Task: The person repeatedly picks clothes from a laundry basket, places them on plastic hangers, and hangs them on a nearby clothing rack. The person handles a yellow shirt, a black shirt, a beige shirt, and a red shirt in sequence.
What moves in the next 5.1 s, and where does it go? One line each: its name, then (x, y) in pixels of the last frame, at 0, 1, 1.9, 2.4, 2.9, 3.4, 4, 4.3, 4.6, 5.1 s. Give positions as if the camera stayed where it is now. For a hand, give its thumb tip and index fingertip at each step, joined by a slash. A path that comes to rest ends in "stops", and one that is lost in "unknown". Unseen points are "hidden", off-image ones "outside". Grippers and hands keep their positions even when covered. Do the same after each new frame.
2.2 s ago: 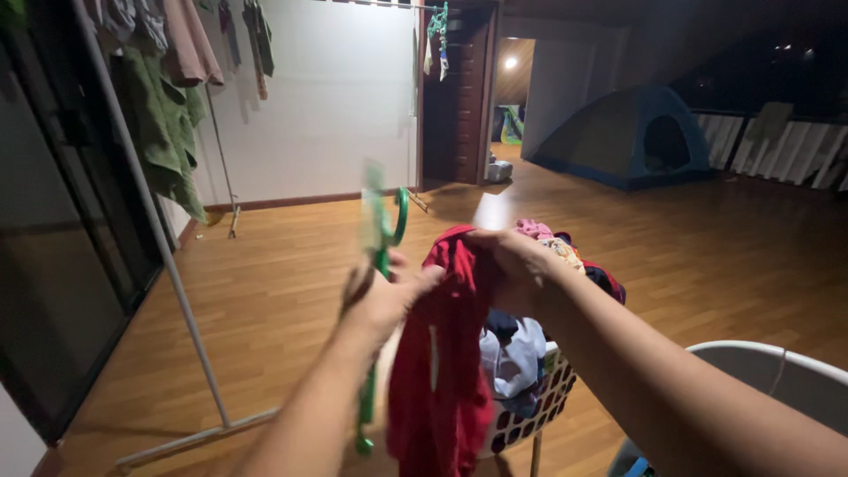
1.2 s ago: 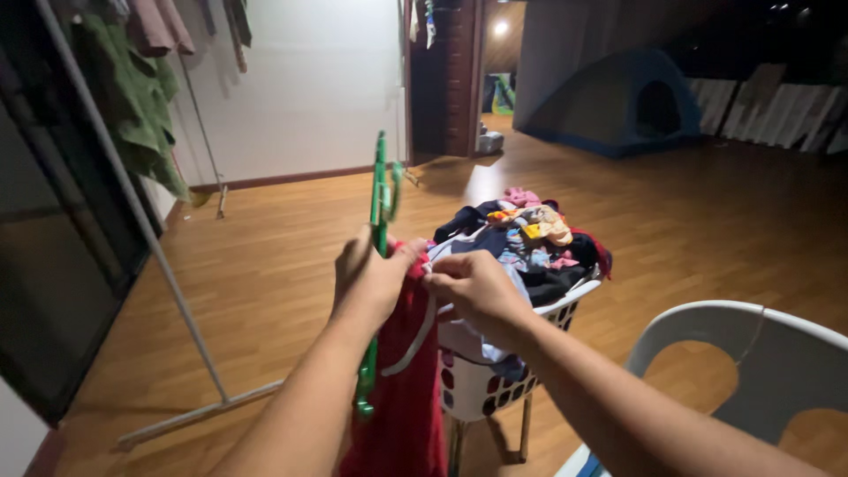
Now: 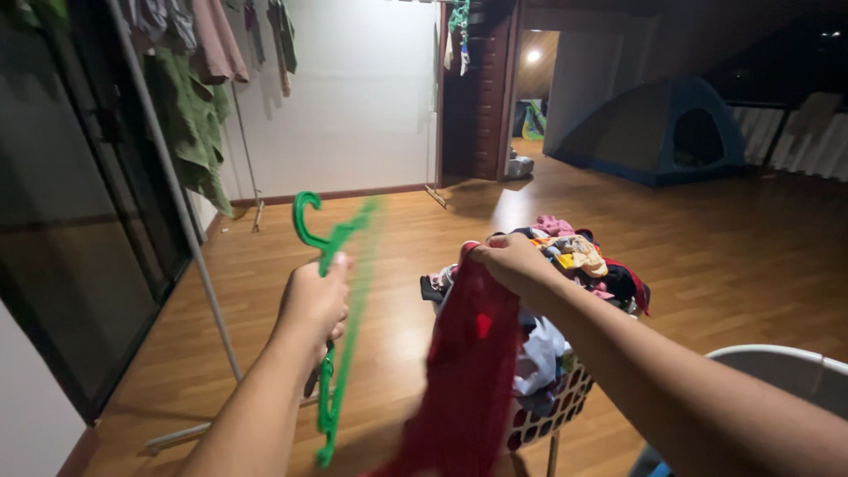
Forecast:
red long-sleeved shirt: (466, 364) (485, 352) (489, 310) (463, 321) (424, 330) (363, 301) outside hidden hidden hidden
green plastic hanger: (337, 298) (325, 269) (379, 162) (456, 187) (439, 183) (367, 139) outside hidden hidden hidden
left hand: (345, 258)/(350, 275) (375, 224)/(345, 226) (461, 289)/(435, 276) (278, 296)/(292, 295) (304, 235)/(300, 224) (222, 176)/(226, 184) outside unknown
right hand: (474, 250)/(471, 262) (495, 215)/(494, 228) (472, 179)/(480, 179) (536, 203)/(529, 190) (514, 205)/(508, 202) (507, 154)/(489, 165) (276, 72)/(251, 67) outside outside outside

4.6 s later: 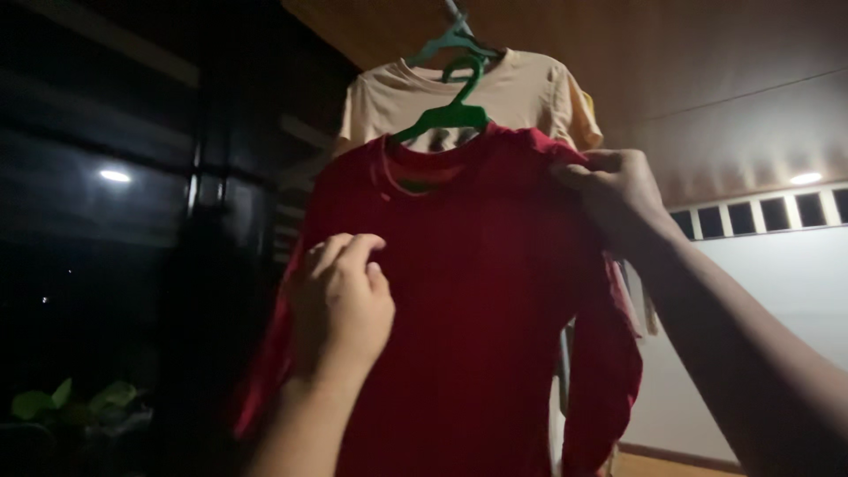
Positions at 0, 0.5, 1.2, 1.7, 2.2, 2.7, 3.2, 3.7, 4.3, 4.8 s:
red long-sleeved shirt: (450, 298) (467, 218) (436, 166) (439, 162) (424, 176) (412, 195) (412, 195) hidden hidden hidden
green plastic hanger: (448, 122) (474, 26) outside outside outside hidden hidden hidden hidden hidden
left hand: (372, 264)/(376, 245) (378, 222)/(384, 210) (348, 226)/(356, 223) (346, 227)/(362, 228) (348, 239)/(358, 232) (419, 293)/(432, 282) outside unknown
right hand: (562, 167)/(554, 168) (572, 72)/(574, 76) (520, 14)/(518, 27) outside/(502, 2) (497, 10)/(505, 11) (572, 303)/(588, 282) outside unknown

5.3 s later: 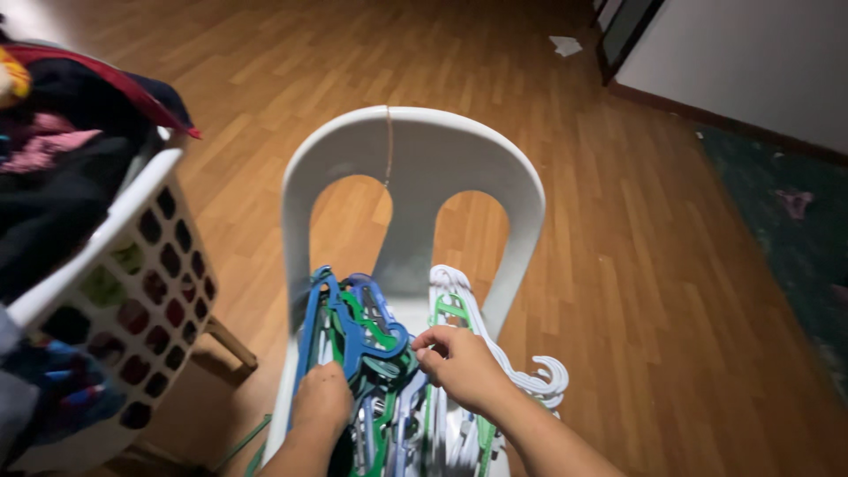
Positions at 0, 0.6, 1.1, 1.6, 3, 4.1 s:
blue plastic hanger: (338, 344) (346, 331) (247, 305) outside outside outside
yellow underwear with red lettering: (11, 77) (11, 77) (11, 77) (11, 77) outside outside
left hand: (333, 383)/(336, 381) (333, 369)/(330, 354) (227, 357)/(226, 344) outside outside outside
right hand: (419, 353)/(415, 353) (412, 353)/(408, 351) (361, 277)/(354, 270) outside outside outside

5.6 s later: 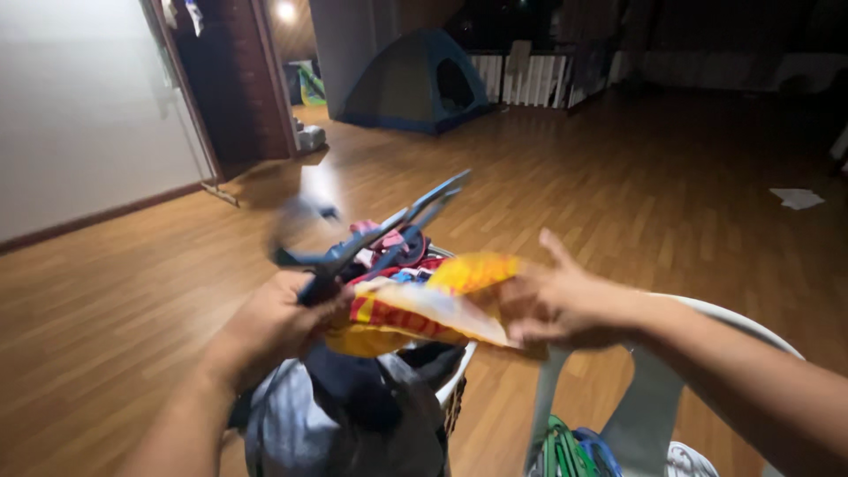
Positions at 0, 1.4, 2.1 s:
blue plastic hanger: (347, 258) (418, 233) (474, 270)
yellow underwear with red lettering: (431, 307) (498, 307) (527, 341)
left hand: (349, 296)/(341, 319) (423, 259)/(433, 266) (471, 304)/(473, 303)
right hand: (519, 330)/(541, 336) (570, 295)/(563, 296) (592, 321)/(565, 296)

